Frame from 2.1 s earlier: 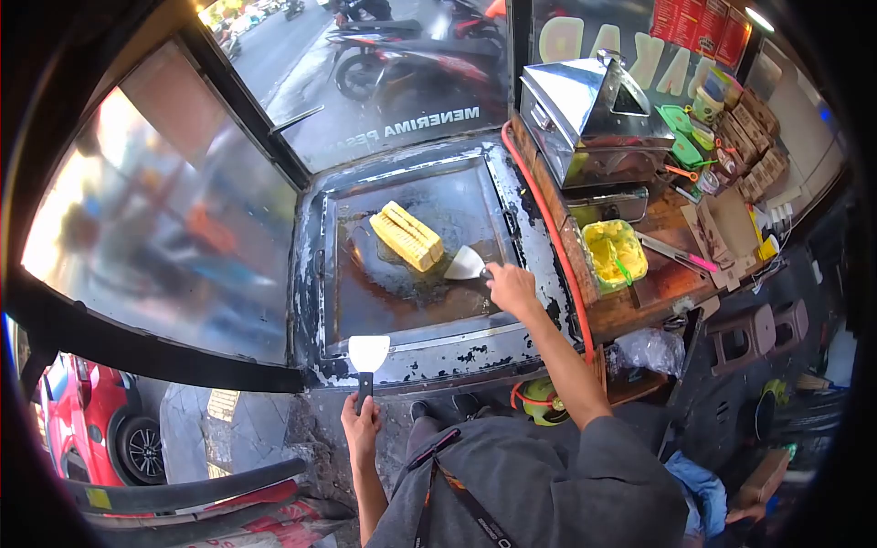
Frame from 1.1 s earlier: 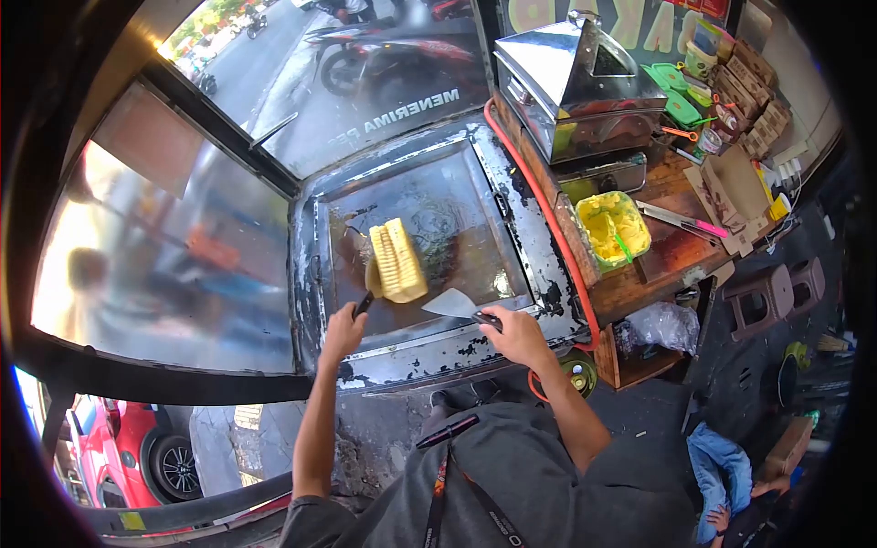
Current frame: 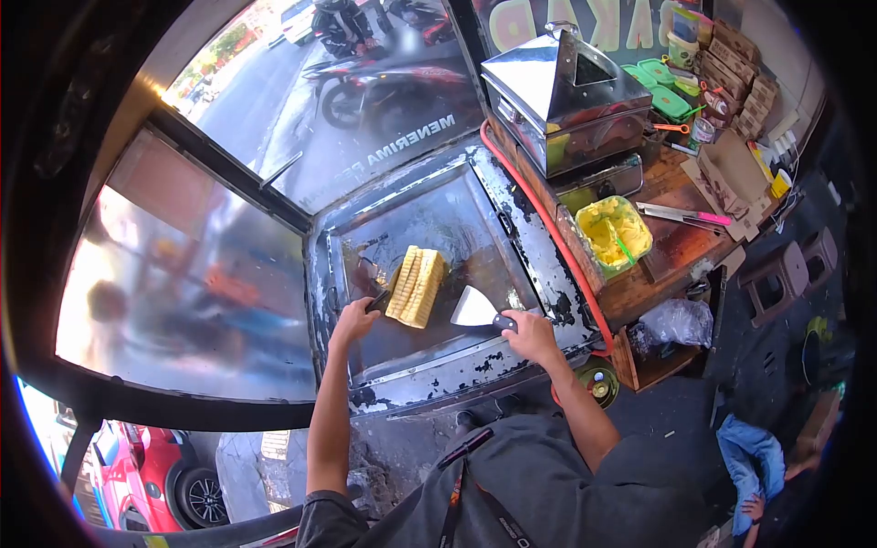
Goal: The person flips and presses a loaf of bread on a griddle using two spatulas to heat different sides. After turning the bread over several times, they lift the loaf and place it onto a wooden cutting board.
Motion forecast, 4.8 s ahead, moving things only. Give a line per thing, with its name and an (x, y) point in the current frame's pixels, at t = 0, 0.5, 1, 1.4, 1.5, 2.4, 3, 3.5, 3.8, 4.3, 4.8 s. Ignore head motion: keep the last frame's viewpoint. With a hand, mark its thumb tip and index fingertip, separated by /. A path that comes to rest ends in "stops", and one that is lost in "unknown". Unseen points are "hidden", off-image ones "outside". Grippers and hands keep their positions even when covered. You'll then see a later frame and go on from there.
loaf of bread: (415, 286) (435, 281) (392, 258) (392, 258) (392, 258) (392, 258) (392, 258) (419, 289) (424, 294) (434, 291) (397, 262)
metal spatula with rounded blade and black handle: (384, 295) (412, 337) (370, 385) (350, 399) (346, 401) (340, 389) (357, 320) (389, 298) (387, 305) (398, 338) (357, 378)
metal spatula with triangular blade and black handle: (486, 315) (485, 322) (419, 326) (353, 288) (367, 299) (431, 333) (441, 268) (469, 311) (460, 314) (471, 334) (398, 321)
left hand: (377, 312)/(374, 304) (402, 363)/(405, 364) (372, 411)/(377, 409) (353, 424)/(358, 420) (348, 427)/(353, 424) (340, 413)/(345, 412) (360, 340)/(361, 344) (384, 319)/(377, 310) (376, 329)/(373, 326) (391, 367)/(391, 365) (362, 404)/(365, 403)
right hand: (504, 333)/(505, 315) (496, 342)/(503, 325) (434, 335)/(437, 320) (363, 294)/(366, 284) (376, 295)/(379, 288) (444, 348)/(452, 329) (453, 273)/(458, 280) (487, 328)/(488, 311) (474, 336)/(477, 316) (486, 352)/(493, 336) (411, 326)/(417, 312)

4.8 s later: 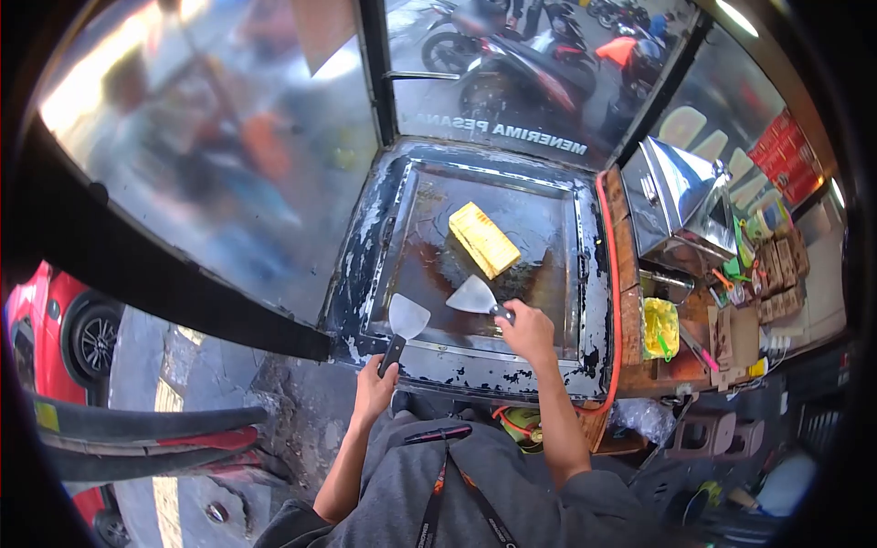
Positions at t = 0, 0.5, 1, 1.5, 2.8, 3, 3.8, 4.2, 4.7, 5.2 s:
loaf of bread: (484, 240) (484, 240) (484, 240) (484, 240) (484, 240) (484, 240) (484, 240) (466, 245) (482, 273) (488, 282)
metal spatula with rounded blade and black handle: (400, 334) (392, 346) (371, 340) (375, 338) (402, 343) (405, 344) (417, 297) (444, 255) (462, 266) (461, 274)
metal spatula with triangular blade and black handle: (485, 303) (440, 249) (482, 348) (461, 307) (472, 313) (473, 313) (554, 281) (520, 291) (541, 333) (542, 339)
left hand: (395, 365)/(394, 363) (389, 377)/(383, 372) (367, 373)/(365, 370) (370, 370)/(370, 372) (397, 374)/(394, 375) (400, 375)/(396, 376) (412, 322)/(411, 327) (443, 278)/(433, 274) (446, 287)/(441, 278) (443, 290)/(438, 281)
right hand: (499, 315)/(507, 305) (456, 250)/(461, 242) (500, 349)/(508, 343) (460, 333)/(473, 326) (473, 343)/(483, 330) (477, 346)/(487, 330) (563, 300)/(561, 298) (536, 309)/(532, 307) (547, 357)/(553, 345) (550, 370)/(558, 352)

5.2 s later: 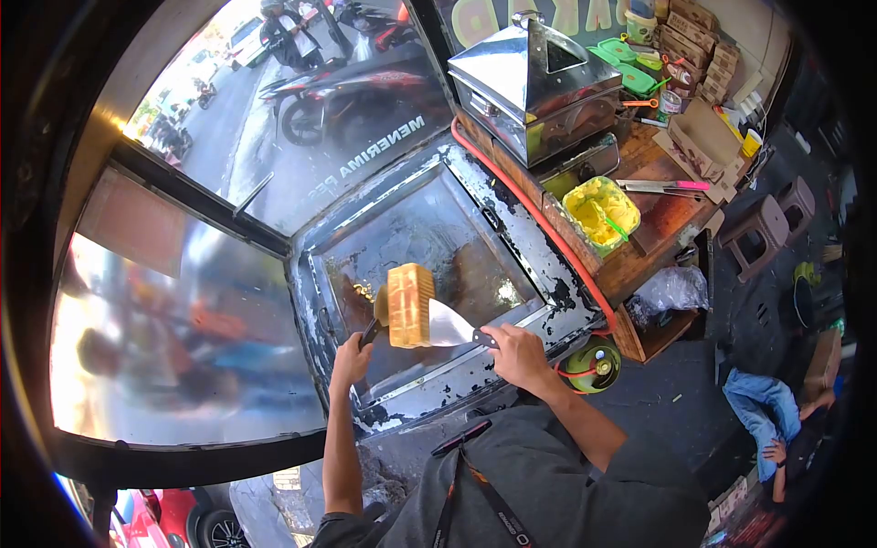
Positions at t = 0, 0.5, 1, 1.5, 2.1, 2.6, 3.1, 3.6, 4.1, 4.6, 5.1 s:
loaf of bread: (410, 306) (428, 292) (399, 271) (371, 259) (371, 259) (371, 259) (371, 259) (371, 259) (377, 265) (414, 282) (391, 273)
metal spatula with rounded blade and black handle: (377, 321) (437, 358) (383, 390) (350, 420) (343, 418) (351, 398) (372, 395) (371, 350) (390, 302) (431, 367) (405, 381)
metal spatula with triangular blade and black handle: (462, 330) (487, 324) (436, 316) (334, 304) (412, 350) (432, 333) (458, 285) (432, 242) (411, 270) (497, 279) (450, 296)
left hand: (371, 345)/(366, 339) (428, 393)/(426, 386) (391, 421)/(394, 417) (365, 448)/(367, 443) (357, 446)/(360, 442) (363, 427)/(367, 422) (383, 420)/(387, 419) (378, 369)/(383, 373) (403, 311)/(395, 318) (434, 397)/(436, 395) (411, 408)/(413, 405)
right hand: (492, 350)/(488, 329) (513, 350)/(513, 329) (456, 338)/(460, 318) (350, 308)/(350, 295) (421, 350)/(425, 337) (445, 337)/(448, 321) (474, 291)/(470, 276) (448, 247)/(450, 239) (426, 273)/(428, 276) (521, 294)/(519, 278) (478, 307)/(475, 291)

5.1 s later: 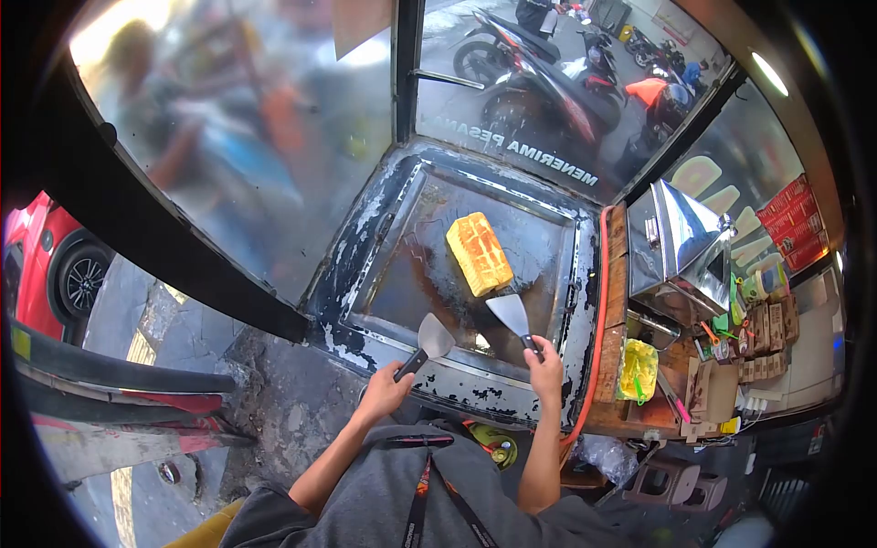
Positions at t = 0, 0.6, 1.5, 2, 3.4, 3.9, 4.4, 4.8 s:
loaf of bread: (480, 255) (450, 260) (485, 290) (470, 249) (465, 269) (474, 276) (484, 266) (496, 272)
metal spatula with rounded blade and black handle: (426, 349) (418, 263) (434, 329) (393, 323) (434, 269) (484, 246) (472, 239) (452, 302)
metal spatula with triangular blade and black handle: (517, 323) (482, 329) (521, 364) (513, 318) (502, 348) (458, 363) (523, 339) (533, 355)
left hand: (411, 375)/(409, 372) (406, 287)/(398, 278) (416, 353)/(415, 350) (383, 347)/(382, 350) (409, 280)/(409, 271) (454, 257)/(455, 246) (458, 239)/(457, 235) (423, 308)/(416, 317)
right hand: (528, 351)/(535, 338) (504, 353)/(501, 346) (523, 393)/(535, 380) (512, 344)/(524, 334) (502, 376)/(513, 363) (468, 385)/(474, 371) (516, 363)/(528, 356) (535, 380)/(547, 370)

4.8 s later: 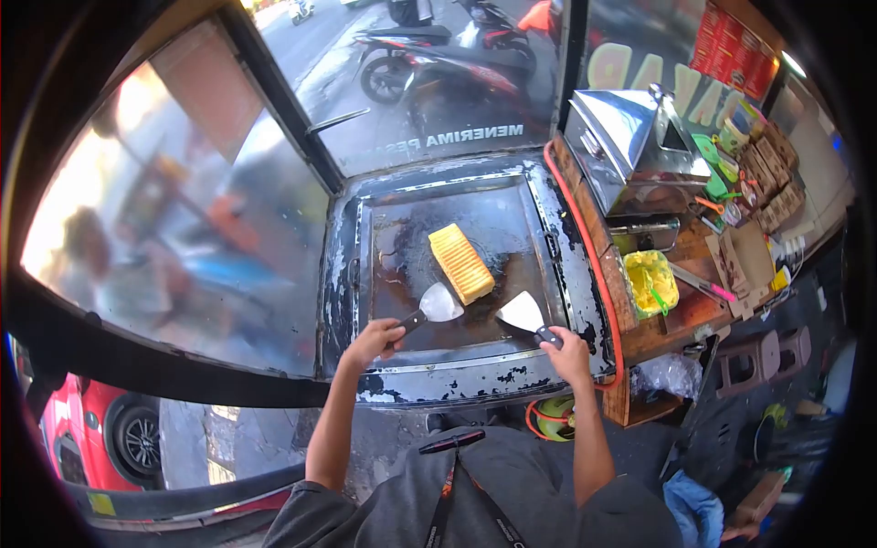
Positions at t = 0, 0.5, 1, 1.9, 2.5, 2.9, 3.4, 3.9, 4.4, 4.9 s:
loaf of bread: (462, 263) (437, 247) (437, 247) (437, 247) (437, 247) (425, 264) (449, 277) (451, 287) (465, 286) (441, 258)
metal spatula with rounded blade and black handle: (426, 311) (375, 387) (345, 391) (355, 373) (367, 341) (403, 298) (422, 319) (421, 322) (431, 349) (399, 339)
metal spatula with triangular blade and black handle: (530, 321) (474, 309) (386, 264) (470, 334) (505, 269) (484, 300) (499, 295) (488, 314) (530, 331) (495, 301)
left hand: (403, 329)/(401, 339) (368, 414)/(374, 414) (343, 426)/(348, 423) (345, 402)/(350, 406) (368, 361)/(370, 369) (402, 323)/(394, 318) (411, 344)/(404, 339) (417, 349)/(408, 341) (424, 377)/(423, 375) (398, 365)/(399, 366)
right hand: (544, 343)/(553, 328) (492, 320)/(496, 305) (395, 249)/(401, 242) (478, 346)/(488, 335) (519, 282)/(522, 282) (500, 305)/(500, 308) (512, 313)/(511, 311) (506, 339)/(506, 336) (552, 352)/(550, 347) (513, 321)/(513, 316)

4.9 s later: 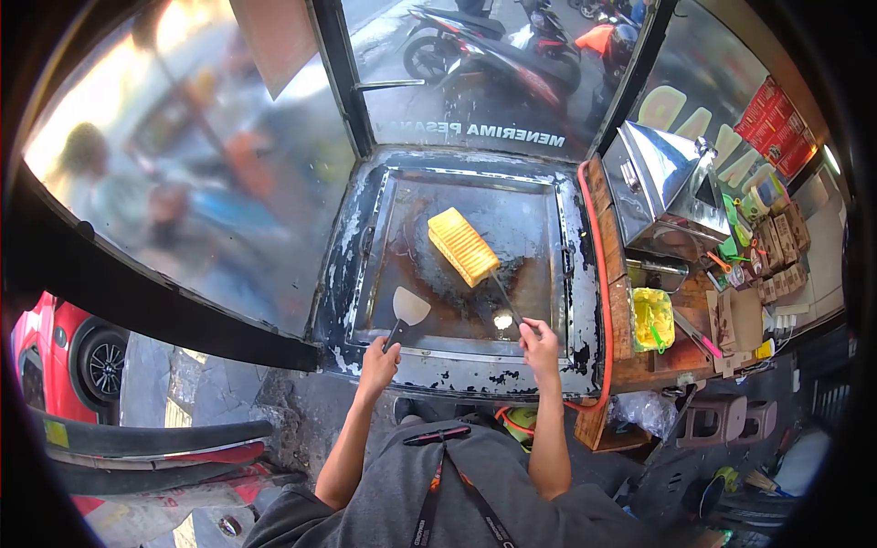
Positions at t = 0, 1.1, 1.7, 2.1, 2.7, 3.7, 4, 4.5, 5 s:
loaf of bread: (463, 247) (453, 272) (466, 282) (464, 281) (465, 263) (476, 256) (459, 236) stops
metal spatula with rounded blade and black handle: (404, 318) (431, 256) (445, 275) (427, 300) (463, 213) (406, 337) (381, 352) (346, 363) (351, 349)
metal spatula with triangular blade and black handle: (508, 301) (501, 321) (503, 320) (517, 356) (484, 346) (504, 314) (454, 302) (414, 251) (471, 325)
left hand: (398, 345)/(398, 346) (408, 268)/(407, 263) (420, 289)/(420, 285) (400, 320)/(399, 313) (436, 233)/(435, 221) (387, 360)/(391, 362) (365, 380)/(371, 378) (334, 394)/(341, 390) (337, 379)/(342, 377)
right hand: (522, 325)/(522, 320) (511, 352)/(520, 336) (503, 342)/(511, 328) (522, 379)/(531, 365) (499, 372)/(506, 357) (515, 340)/(525, 326) (473, 316)/(480, 302) (428, 253)/(432, 246) (476, 336)/(488, 330)

